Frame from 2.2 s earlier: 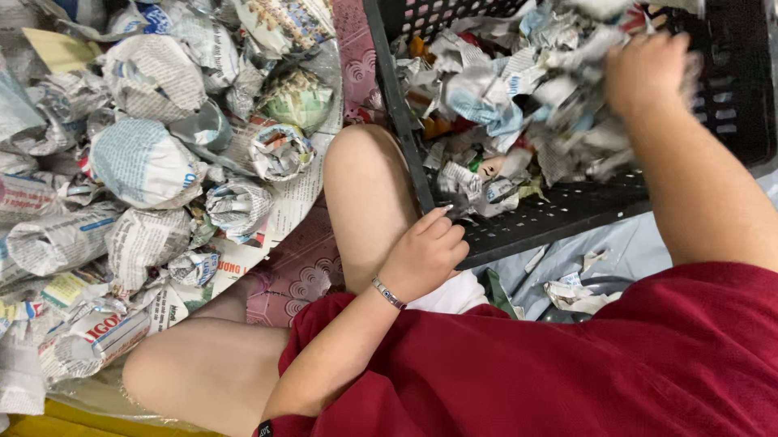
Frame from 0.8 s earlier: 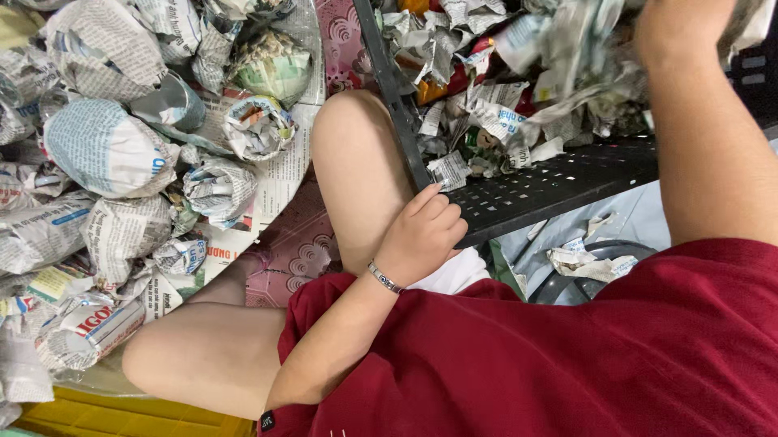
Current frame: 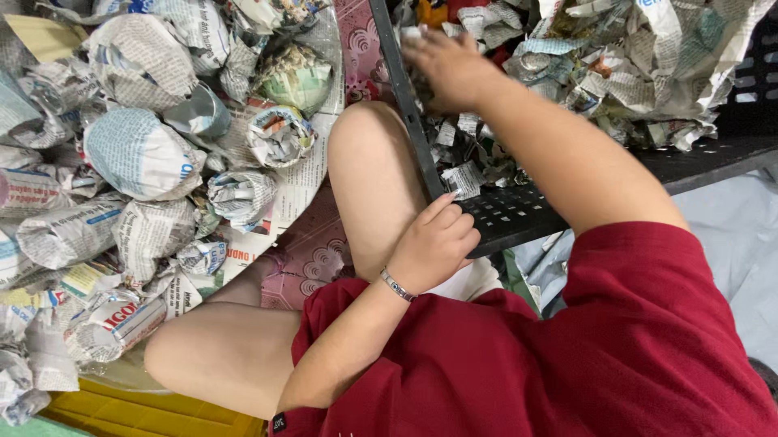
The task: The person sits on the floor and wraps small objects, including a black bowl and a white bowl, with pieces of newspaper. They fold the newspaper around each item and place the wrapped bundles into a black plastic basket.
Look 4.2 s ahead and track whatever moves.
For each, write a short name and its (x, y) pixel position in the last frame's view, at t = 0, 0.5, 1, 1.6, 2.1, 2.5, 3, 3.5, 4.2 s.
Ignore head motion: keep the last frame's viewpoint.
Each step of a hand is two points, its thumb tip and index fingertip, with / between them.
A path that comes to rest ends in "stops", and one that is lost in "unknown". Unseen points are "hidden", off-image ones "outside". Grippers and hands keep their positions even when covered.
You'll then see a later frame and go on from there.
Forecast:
newspaper sheet with blue headline: (681, 42) (681, 42) (681, 42) (681, 42) (681, 42) (681, 42) (681, 42) (681, 42) (736, 19)
bunch of torn newspaper scraps: (535, 79) (525, 98) (513, 101) (526, 91) (513, 115) (527, 96) (522, 89) (507, 97) (563, 66)
right hand: (432, 99)/(406, 45) (459, 107)/(452, 97) (497, 138)/(507, 91) (423, 108)/(409, 80) (507, 192)/(508, 180) (442, 79)/(455, 40) (424, 78)/(437, 72) (458, 47)/(477, 44) (607, 12)/outside

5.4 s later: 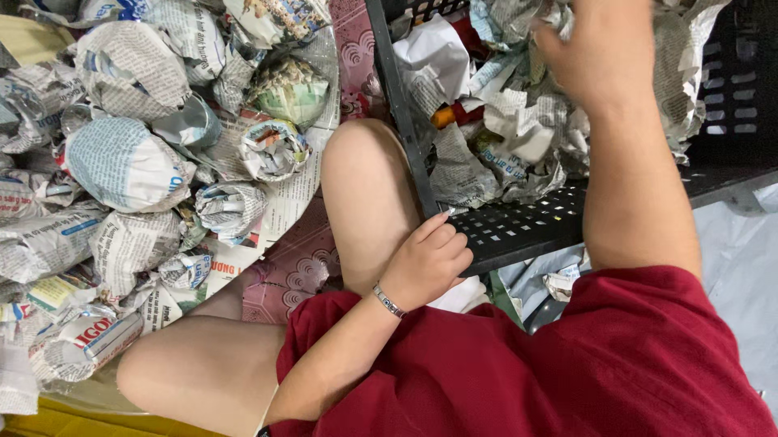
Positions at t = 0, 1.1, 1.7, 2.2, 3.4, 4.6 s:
newspaper sheet with blue headline: (681, 67) (694, 61) (751, 71) (751, 71) (692, 31) (477, 106)
bunch of torn newspaper scraps: hidden (571, 110) (571, 120) (609, 101) stops

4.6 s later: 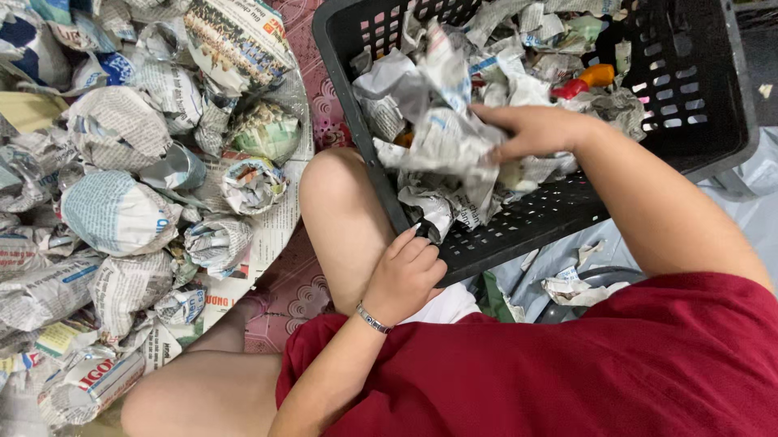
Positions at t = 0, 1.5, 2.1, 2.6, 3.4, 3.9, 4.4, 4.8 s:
newspaper sheet with blue headline: (447, 127) (499, 94) (482, 238) (366, 282) outside outside outside (227, 433)
left hand: (441, 291)/(439, 271) (445, 292)/(451, 263) (422, 272)/(400, 190) (339, 266)/(342, 244) outside outside outside (248, 384)/(202, 387)
right hand: (493, 162)/(474, 100) (599, 80)/(615, 41) (542, 212)/(542, 159) (531, 195)/(569, 141) outside (313, 434)/outside (311, 408)/(295, 421) (326, 407)/(309, 424)

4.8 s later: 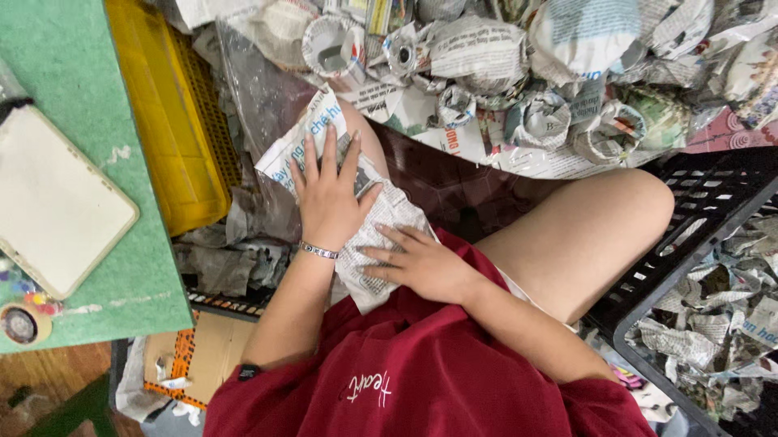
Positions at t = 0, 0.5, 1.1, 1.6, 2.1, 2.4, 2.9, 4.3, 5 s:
newspaper sheet with blue headline: (362, 200) (359, 186) (364, 185) (361, 175) (357, 173) (358, 182) (350, 182) (337, 180) (349, 186)
white bowl with blue scalloped rim: hidden hidden outside outside outside outside (421, 80) (377, 231) (386, 243)
left hand: (378, 186)/(355, 138) (381, 184)/(356, 132) (360, 190)/(359, 135) (356, 177)/(359, 128) (381, 182)/(359, 132) (382, 185)/(360, 139) (359, 195)/(362, 152) (398, 272)/(351, 234) (399, 273)/(387, 208)
right hand: (395, 275)/(365, 267) (593, 136)/(595, 109) outside outside outside outside (482, 121)/(456, 109) (417, 256)/(407, 239) (418, 271)/(416, 258)

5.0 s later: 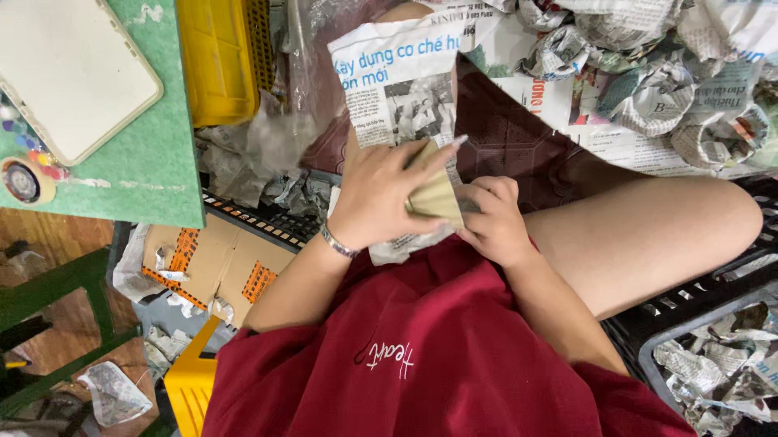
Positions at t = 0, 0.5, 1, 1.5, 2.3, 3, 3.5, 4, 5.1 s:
newspaper sheet with blue headline: (407, 109) (393, 102) (381, 78) (383, 78) (377, 76) (373, 81) (375, 82) (400, 119) (405, 150)
white bowl with blue scalloped rim: (432, 188) (433, 176) (415, 123) (409, 132) (412, 130) (413, 130) (406, 137) (421, 132) (407, 143)
left hand: (440, 225)/(454, 145) (418, 223)/(399, 158) (407, 177)/(368, 131) (392, 184)/(366, 131) (395, 193)/(385, 176) (335, 128)/(312, 93) (339, 103)/(348, 95) (402, 184)/(392, 145) (377, 163)/(380, 150)
right hand: (451, 230)/(453, 215) (458, 218)/(452, 196) (485, 184)/(489, 175) (453, 199)/(465, 173) (425, 188)/(417, 169) (424, 187)/(410, 171) (424, 193)/(407, 178) (426, 193)/(416, 176) (453, 106)/(423, 111)

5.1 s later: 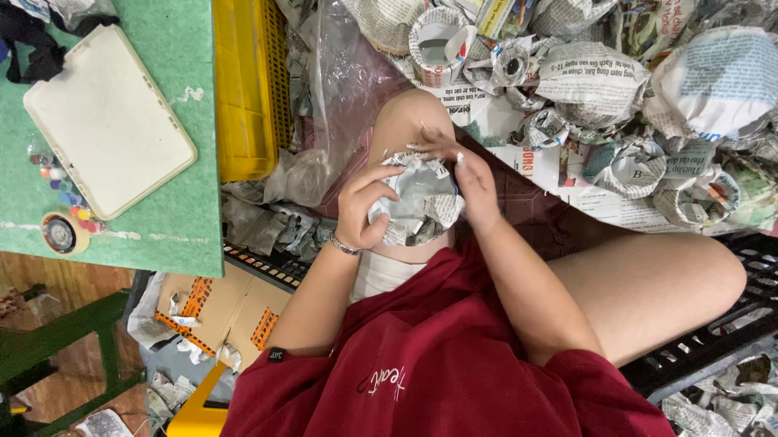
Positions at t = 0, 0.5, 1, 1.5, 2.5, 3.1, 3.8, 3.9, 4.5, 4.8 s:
newspaper sheet with blue headline: (416, 200) (430, 210) (525, 225) (530, 217) (382, 181) (379, 165) (383, 160) stops
white bowl with blue scalloped rim: (417, 194) (433, 210) (537, 221) (543, 219) (366, 177) (361, 158) (362, 152) stops
bunch of torn newspaper scraps: (726, 403) (726, 403) (726, 403) (726, 403) (726, 403) (710, 402) (704, 395) (715, 401) (684, 371) (703, 374)
left hand: (391, 213)/(393, 200) (389, 199)/(410, 197) (481, 209)/(504, 181) (499, 205)/(505, 157) (370, 179)/(360, 151) (363, 166)/(357, 135) (369, 162)/(364, 134) (367, 162)/(363, 134) (372, 167)/(366, 139) (370, 161)/(367, 134)
right hand: (456, 163)/(430, 166) (516, 191)/(460, 188) (585, 219)/(559, 195) (603, 231)/(592, 195) (506, 284)/(492, 270) outside outside outside (650, 378)/(694, 379) (751, 405)/(756, 398)

